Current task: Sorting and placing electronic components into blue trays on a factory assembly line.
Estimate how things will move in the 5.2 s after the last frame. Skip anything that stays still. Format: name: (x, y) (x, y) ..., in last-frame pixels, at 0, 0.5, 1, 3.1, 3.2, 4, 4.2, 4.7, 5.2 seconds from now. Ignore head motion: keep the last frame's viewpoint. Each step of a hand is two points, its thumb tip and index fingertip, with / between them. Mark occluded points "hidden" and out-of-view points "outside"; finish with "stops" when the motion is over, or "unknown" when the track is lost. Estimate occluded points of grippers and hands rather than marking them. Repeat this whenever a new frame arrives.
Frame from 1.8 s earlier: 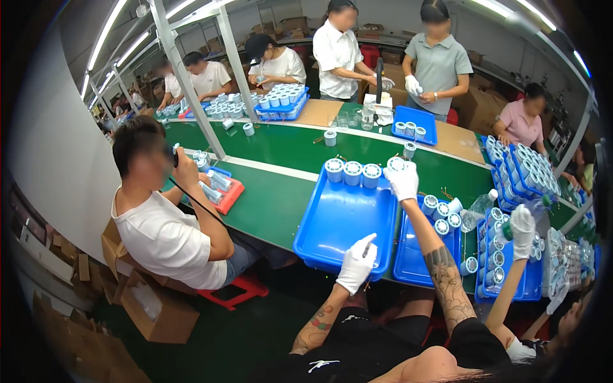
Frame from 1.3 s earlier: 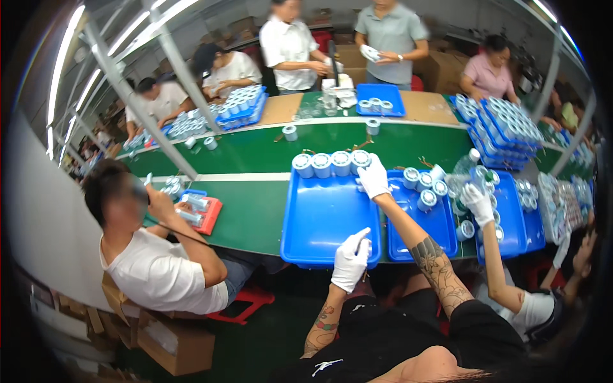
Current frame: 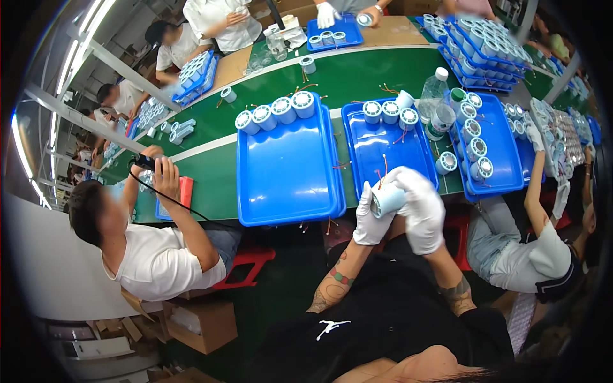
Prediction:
light blue cylindrical fan unit: (387, 199) (379, 201) (381, 195) (247, 140) stops
light blue cylindrical fan unit: (372, 111) (372, 111) (372, 111) (372, 111) (372, 111) (372, 111) (373, 110) (380, 128) (395, 188)
left hand: (369, 186)/(391, 173) (368, 183)/(383, 171) (373, 187)/(386, 178) (324, 206)/(315, 192) (328, 208)/(322, 194) (325, 212)/(323, 199) (325, 214)/(326, 201) (350, 210)/(349, 191) (381, 174)/(403, 163)
right hand: (390, 203)/(389, 180) (376, 194)/(371, 180) (380, 187)/(375, 174) (248, 153)/(247, 132) (246, 151)/(246, 131) (322, 109)/(314, 100) (368, 121)/(374, 103) (375, 133)/(384, 119) (418, 185)/(419, 164)

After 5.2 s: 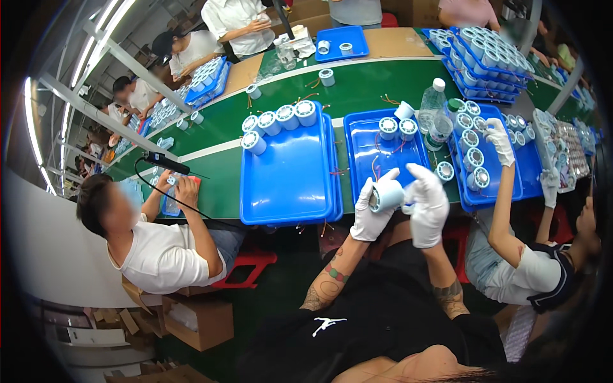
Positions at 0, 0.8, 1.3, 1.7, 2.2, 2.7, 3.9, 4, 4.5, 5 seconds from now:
light blue cylindrical fan unit: (386, 195) (367, 206) (367, 209) (362, 204) (356, 199) (342, 198) (271, 137) stops
light blue cylindrical fan unit: (388, 127) (388, 127) (388, 127) (388, 127) (388, 127) (388, 127) (388, 127) (388, 127) (389, 134) (366, 175)
left hand: (373, 181)/(394, 171) (365, 192)/(379, 178) (365, 191)/(373, 179) (357, 184)/(367, 172) (353, 191)/(361, 183) (328, 191)/(346, 175) (295, 205)/(294, 193) (295, 206)/(294, 194) (295, 210)/(296, 197) (365, 173)/(364, 162)
right hand: (407, 192)/(409, 172) (364, 196)/(362, 180) (365, 194)/(363, 186) (361, 191)/(362, 183) (360, 184)/(359, 177) (358, 169)/(350, 177) (272, 150)/(281, 136) (277, 150)/(283, 136) (386, 140)/(389, 127) (371, 181)/(378, 166)

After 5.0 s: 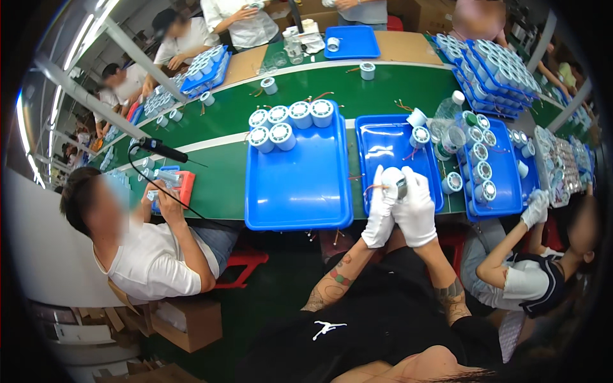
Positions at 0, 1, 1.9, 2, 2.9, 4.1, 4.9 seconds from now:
light blue cylindrical fan unit: (394, 184) (402, 227) (393, 209) (391, 210) (378, 222) (308, 133) (308, 133)
light blue cylindrical fan unit: (420, 137) (420, 137) (420, 137) (420, 137) (420, 137) (420, 137) (410, 208)
left hand: (389, 181)/(384, 168) (399, 210)/(416, 191) (389, 197)/(399, 181) (393, 198)/(398, 181) (363, 191)/(383, 188) (315, 206)/(317, 192) (388, 204)/(391, 194)
right hand: (394, 190)/(403, 175) (391, 214)/(384, 201) (388, 196)/(388, 187) (394, 202)/(398, 193) (390, 204)/(387, 193) (351, 146)/(347, 135) (410, 215)/(404, 197)

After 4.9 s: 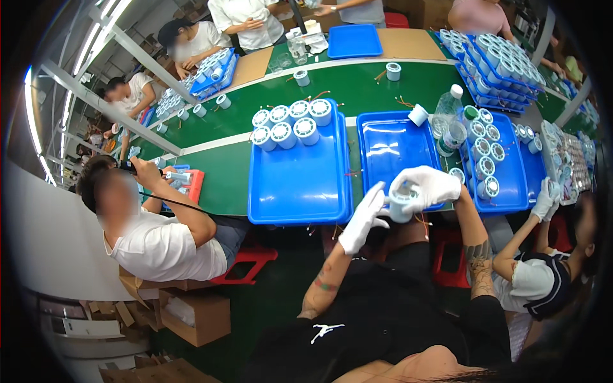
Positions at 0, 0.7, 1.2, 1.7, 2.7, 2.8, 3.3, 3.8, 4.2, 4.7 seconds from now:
light blue cylindrical fan unit: (403, 201) (398, 213) (390, 220) (386, 211) (377, 208) (379, 201) (379, 199) (362, 205) (350, 148) (314, 125)
left hand: (383, 198)/(387, 189) (398, 210)/(412, 198) (386, 206)/(398, 195) (377, 193)/(391, 182) (366, 186)/(374, 177) (369, 188)/(378, 179) (367, 184)/(378, 174) (348, 170)/(365, 170) (314, 168)/(328, 157) (316, 198)/(317, 183)
right hand: (405, 209)/(399, 191) (400, 206)/(396, 188) (383, 196)/(382, 179) (377, 191)/(373, 176) (370, 187)/(373, 181) (374, 183)/(376, 179) (374, 171)/(373, 167) (363, 217)/(352, 190) (343, 164)/(351, 142) (316, 128)/(323, 117)

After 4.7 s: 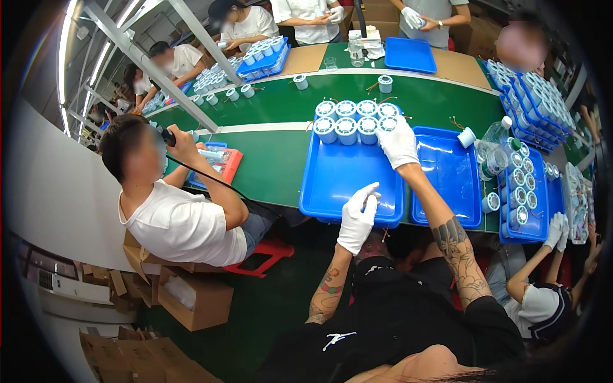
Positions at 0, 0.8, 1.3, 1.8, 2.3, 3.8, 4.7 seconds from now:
light blue cylindrical fan unit: (368, 129) (368, 129) (366, 127) (365, 127) (366, 127) (380, 131) (380, 131)
light blue cylindrical fan unit: (388, 127) (389, 129) (388, 131) (391, 125) (391, 127) (401, 132) (401, 132)
light blue cylindrical fan unit: (466, 137) (466, 137) (466, 137) (466, 137) (466, 137) (454, 207) (451, 224)
left hand: (373, 199)/(376, 185) (363, 149)/(357, 125) (368, 146)/(369, 123) (366, 146)/(368, 123) (367, 141)/(367, 120) (452, 195)/(458, 186) (442, 202)/(456, 197)
right hand: (380, 131)/(388, 121) (380, 138)/(391, 126) (376, 140)/(385, 121) (379, 140)/(391, 128) (376, 138)/(383, 121) (458, 214)/(470, 194) (453, 207)/(450, 193)

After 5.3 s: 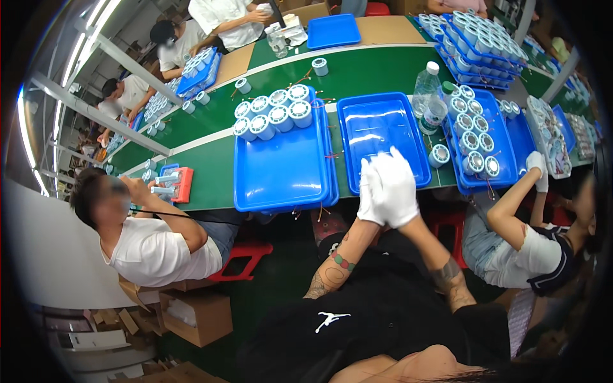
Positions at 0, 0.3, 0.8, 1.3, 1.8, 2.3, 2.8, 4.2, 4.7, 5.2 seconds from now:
light blue cylindrical fan unit: (389, 185) (391, 183) (379, 183) (352, 187) (251, 148) (257, 137) (243, 145) stops
blue plastic tray: (382, 143) (382, 143) (382, 143) (382, 143) (382, 143) (382, 143) (380, 142) (377, 82) (497, 71) (547, 74)
left hand: (365, 162)/(385, 154) (382, 170)/(398, 162) (376, 177)/(386, 165) (333, 173)/(352, 164) (236, 179)/(240, 157) (267, 185)/(257, 170) (265, 202)/(262, 187) (266, 213)/(261, 197) (273, 217)/(267, 202) (301, 238)/(300, 227)
right hand: (377, 163)/(373, 154) (383, 166)/(382, 167) (373, 153)/(368, 162) (349, 158)/(343, 158) (253, 161)/(256, 136) (266, 148)/(266, 133) (395, 185)/(387, 194) (437, 159)/(435, 175) (515, 139)/(509, 134) (478, 174)/(469, 176)

